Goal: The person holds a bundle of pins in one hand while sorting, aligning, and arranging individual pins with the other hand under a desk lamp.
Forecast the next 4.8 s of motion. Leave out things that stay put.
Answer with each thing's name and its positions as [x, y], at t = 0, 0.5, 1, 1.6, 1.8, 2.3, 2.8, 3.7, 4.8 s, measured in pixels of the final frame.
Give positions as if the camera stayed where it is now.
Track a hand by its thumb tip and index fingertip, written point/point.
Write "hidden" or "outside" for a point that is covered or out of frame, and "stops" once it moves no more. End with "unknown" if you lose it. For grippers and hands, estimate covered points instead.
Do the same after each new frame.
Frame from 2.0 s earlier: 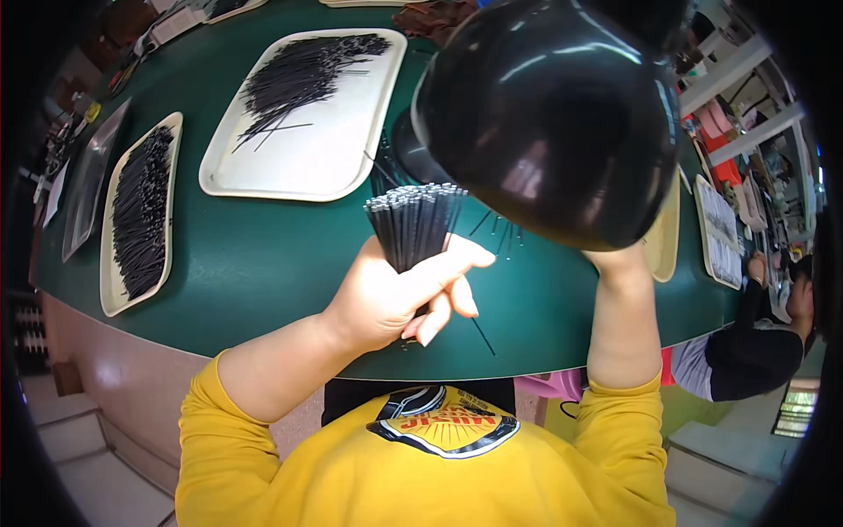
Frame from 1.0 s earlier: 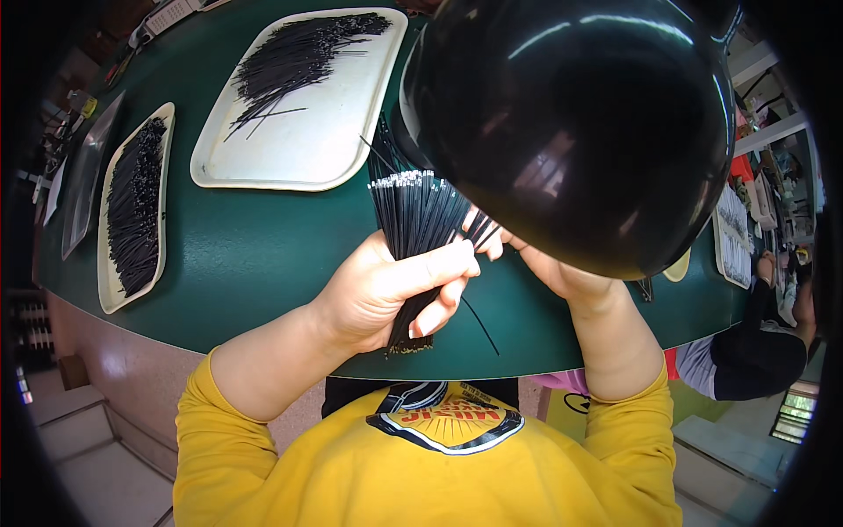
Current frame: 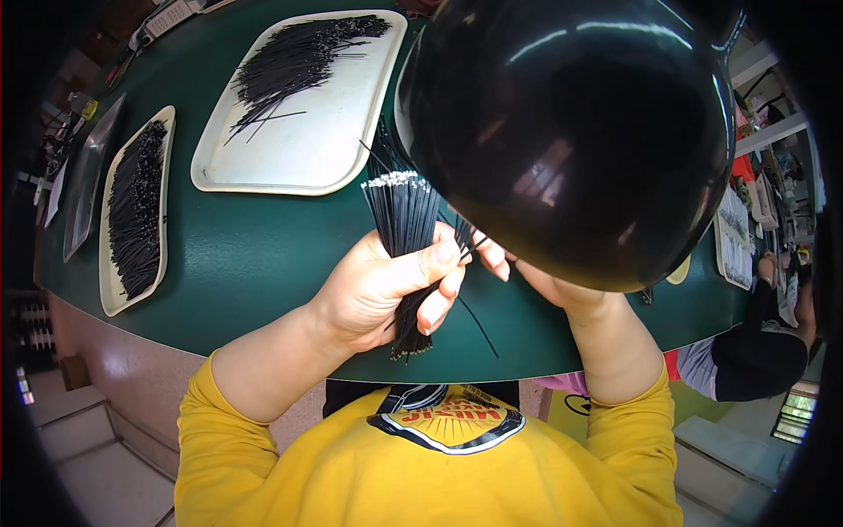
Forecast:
large bundle of black pins with silver tips: [408, 244] [424, 258] [405, 244] [411, 247] [405, 242] [403, 239] [423, 252] [407, 239] [414, 248]
left hand: [447, 248]/[457, 261] [475, 276]/[494, 289] [462, 242]/[457, 273] [458, 246]/[466, 266] [464, 252]/[461, 267] [455, 244]/[460, 258] [473, 265]/[485, 288] [453, 243]/[457, 264] [473, 269]/[464, 287]
right hand: [504, 249]/[501, 217] [503, 245]/[479, 236] [494, 257]/[490, 232] [488, 251]/[481, 230] [516, 221]/[502, 210] [530, 218]/[502, 205] [525, 201]/[495, 208] [525, 219]/[500, 211] [512, 229]/[499, 220]

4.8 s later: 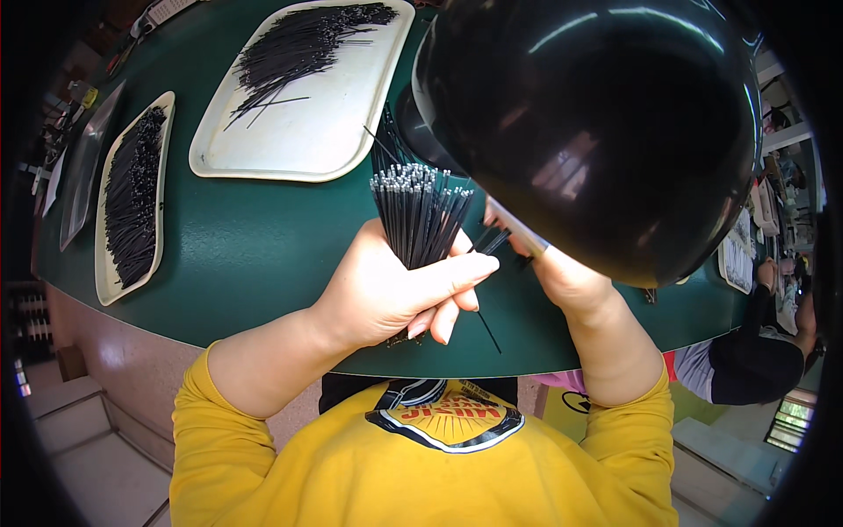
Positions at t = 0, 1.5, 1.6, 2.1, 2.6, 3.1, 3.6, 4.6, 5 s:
large bundle of black pins with silver tips: [419, 237] [429, 242] [427, 242] [413, 228] [402, 224] [402, 223] [414, 231] stops
small bunch of black pins: [527, 258] [543, 244] [528, 219] hidden hidden hidden [534, 219] hidden hidden
left hand: [480, 262]/[469, 280] [479, 249]/[493, 277] [481, 254]/[487, 283] [464, 229]/[465, 255] [454, 222]/[457, 249] [458, 225]/[459, 246] [459, 225]/[472, 249] [466, 233]/[462, 256] [472, 238]/[466, 261]
right hand: [519, 221]/[506, 212] [534, 192]/[513, 200] [503, 213]/[490, 215] [519, 226]/[511, 194] [521, 228]/[513, 203] [519, 228]/[513, 197] [511, 218]/[493, 207] [517, 228]/[510, 195] [524, 229]/[516, 201]

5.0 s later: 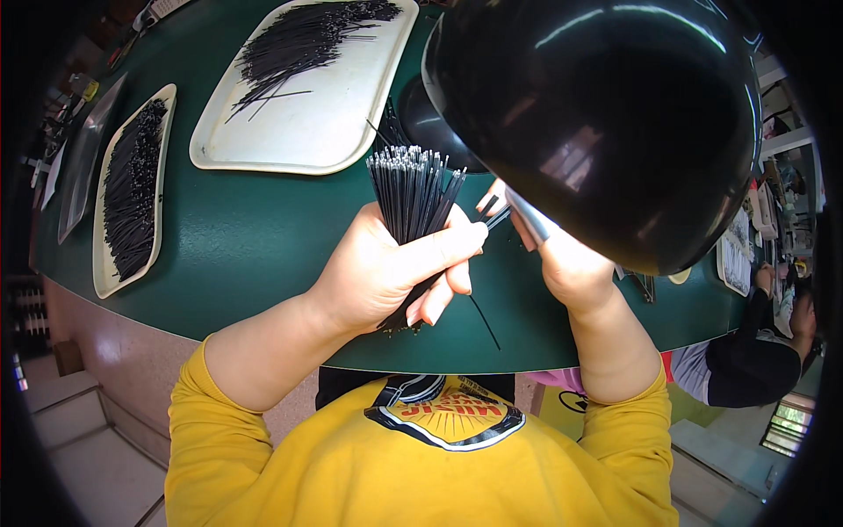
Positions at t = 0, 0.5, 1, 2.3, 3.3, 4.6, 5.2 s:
large bundle of black pins with silver tips: [412, 221] [411, 221] [436, 239] [409, 221] [400, 220] [411, 226] [417, 230]
small bunch of black pins: hidden [538, 233] [530, 222] hidden [519, 235] [524, 257] [531, 219]
left hand: [473, 232]/[466, 255] [468, 231]/[470, 249] [489, 255]/[492, 284] [471, 235]/[465, 255] [470, 233]/[457, 249] [469, 232]/[467, 257] [473, 235]/[484, 260]
right hand: [524, 226]/[516, 197] [545, 195]/[508, 192] [505, 223]/[490, 207] [548, 205]/[517, 186] [528, 224]/[528, 188] [544, 203]/[511, 182] [506, 220]/[474, 218]

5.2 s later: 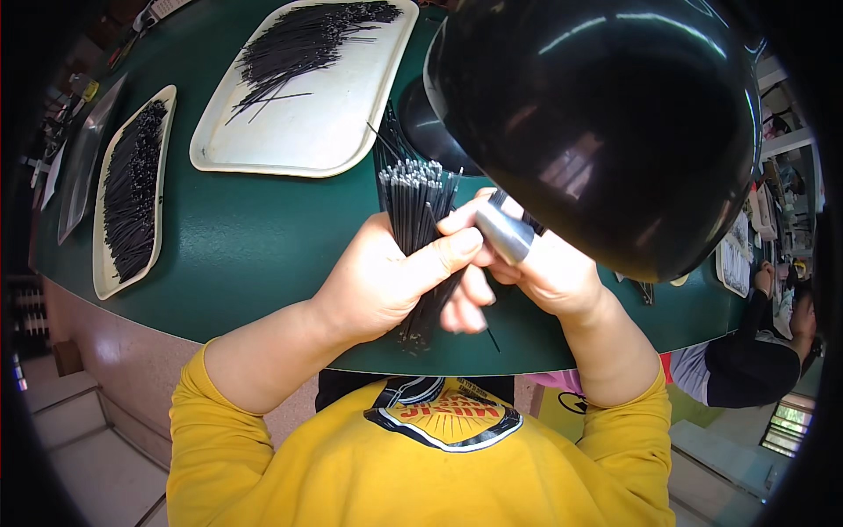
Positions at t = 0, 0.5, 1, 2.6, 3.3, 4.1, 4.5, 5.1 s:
large bundle of black pins with silver tips: [418, 233] [431, 235] [405, 220] [404, 223] [414, 230] [407, 227] [408, 228] [434, 261]
small bunch of black pins: [531, 221] [537, 229] [536, 238] [540, 233] [543, 220] [539, 236] [539, 230] [524, 244]
left hand: [473, 237]/[485, 263] [487, 258]/[478, 282] [474, 237]/[460, 257] [470, 243]/[463, 259] [474, 238]/[472, 262] [462, 232]/[468, 257] [456, 223]/[464, 256] [480, 270]/[473, 281]
right hand: [506, 222]/[474, 221] [482, 257]/[487, 218] [531, 217]/[510, 184] [573, 192]/[571, 165] [505, 234]/[498, 219] [554, 203]/[506, 181] [547, 217]/[533, 180] [525, 195]/[496, 209]

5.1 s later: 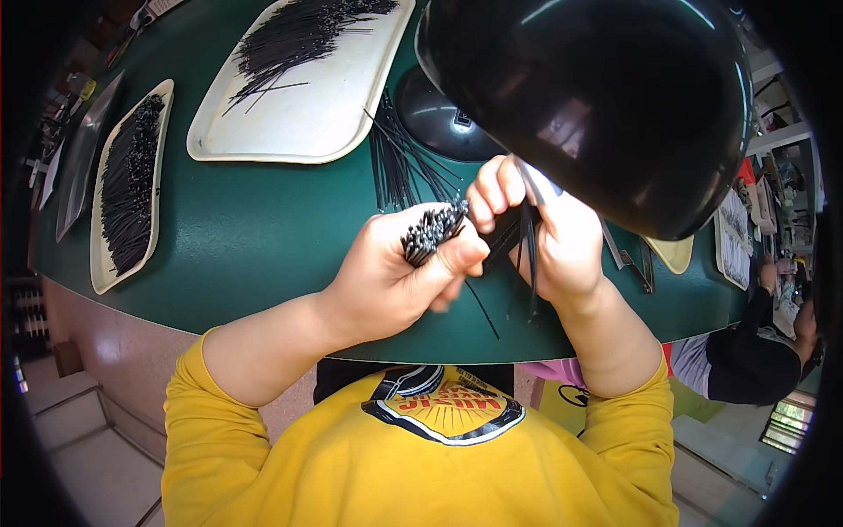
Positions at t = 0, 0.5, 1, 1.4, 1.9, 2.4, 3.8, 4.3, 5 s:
large bundle of black pins with silver tips: [432, 244] [437, 226] [412, 207] [403, 201] [408, 206] [415, 205] [410, 204] [405, 212] [390, 211]
small bunch of black pins: [524, 227] [558, 201] [553, 211] [534, 226] [535, 220] [532, 227] [532, 233] [551, 216] [540, 220]
left hand: [479, 252]/[473, 264] [484, 255]/[486, 279] [467, 220]/[459, 250] [454, 210]/[459, 238] [470, 223]/[461, 245] [473, 216]/[473, 244] [466, 217]/[458, 256] [463, 222]/[464, 257] [452, 216]/[458, 240]
right hand: [524, 177]/[495, 191] [512, 186]/[490, 183] [549, 185]/[522, 168] [546, 190]/[516, 166] [521, 194]/[505, 178] [552, 193]/[535, 160] [522, 211]/[481, 193] [502, 224]/[487, 191] [573, 177]/[524, 172]

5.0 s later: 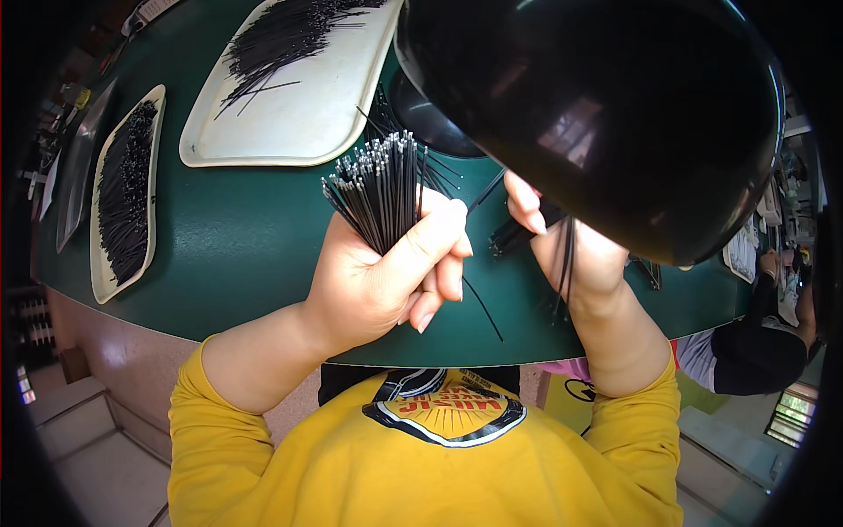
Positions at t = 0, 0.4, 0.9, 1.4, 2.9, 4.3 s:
large bundle of black pins with silver tips: [386, 216] [401, 218] [417, 228] [414, 253] [415, 252] [423, 209]
small bunch of black pins: [543, 219] [530, 256] [528, 255] [538, 252] [540, 254] [551, 225]
left hand: [450, 220]/[457, 244] [458, 228]/[467, 271] [465, 234]/[479, 287] [477, 253]/[463, 285] [477, 257]/[470, 288] [476, 226]/[478, 252]
right hand: [576, 174]/[526, 169] [516, 226]/[501, 184] [508, 243]/[507, 193] [534, 225]/[518, 180] [539, 231]/[533, 200] [568, 183]/[543, 160]

